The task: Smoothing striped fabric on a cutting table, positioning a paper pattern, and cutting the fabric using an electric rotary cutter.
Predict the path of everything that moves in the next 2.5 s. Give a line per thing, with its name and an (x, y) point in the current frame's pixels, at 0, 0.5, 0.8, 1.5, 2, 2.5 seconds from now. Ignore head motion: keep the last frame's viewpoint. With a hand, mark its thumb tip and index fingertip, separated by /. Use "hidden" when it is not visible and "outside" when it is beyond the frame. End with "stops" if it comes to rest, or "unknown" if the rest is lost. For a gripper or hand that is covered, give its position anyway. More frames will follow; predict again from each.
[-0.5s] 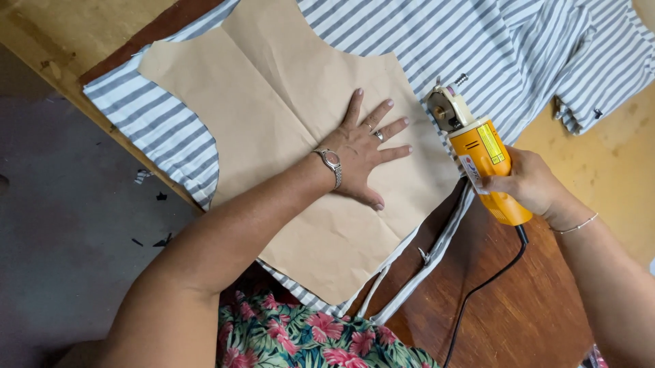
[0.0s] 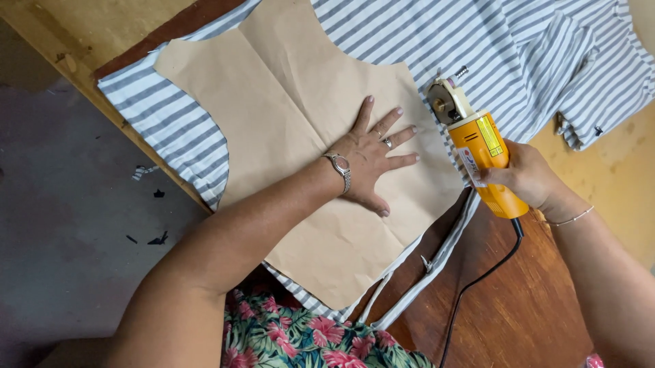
yellow electric rotary cutter: (479, 151) (470, 129) (463, 112) (409, 6) outside (592, 262)
left hand: (388, 217)/(419, 156) (387, 216)/(417, 155) (386, 215)/(415, 154) (379, 209)/(407, 151) (377, 209)/(407, 151) (395, 218)/(424, 159)
right hand: (480, 180)/(477, 161) (470, 160)/(469, 145) (466, 142)/(464, 131) (409, 35)/(412, 24) outside (609, 307)/(552, 243)

